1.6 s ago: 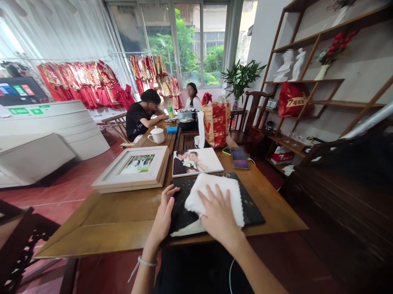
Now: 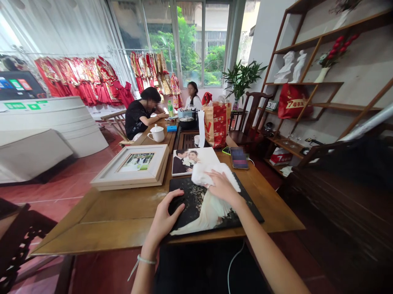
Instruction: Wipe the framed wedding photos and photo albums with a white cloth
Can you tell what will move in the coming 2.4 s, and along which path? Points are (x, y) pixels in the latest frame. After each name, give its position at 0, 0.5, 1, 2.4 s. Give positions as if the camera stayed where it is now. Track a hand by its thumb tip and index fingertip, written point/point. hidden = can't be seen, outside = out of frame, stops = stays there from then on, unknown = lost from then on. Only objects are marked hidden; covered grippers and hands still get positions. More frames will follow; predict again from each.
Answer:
white cloth: (215, 176) (238, 214) (227, 175) (234, 191)
right hand: (204, 184)/(202, 173) (252, 248)/(220, 218) (223, 189)/(213, 175) (236, 207)/(217, 189)

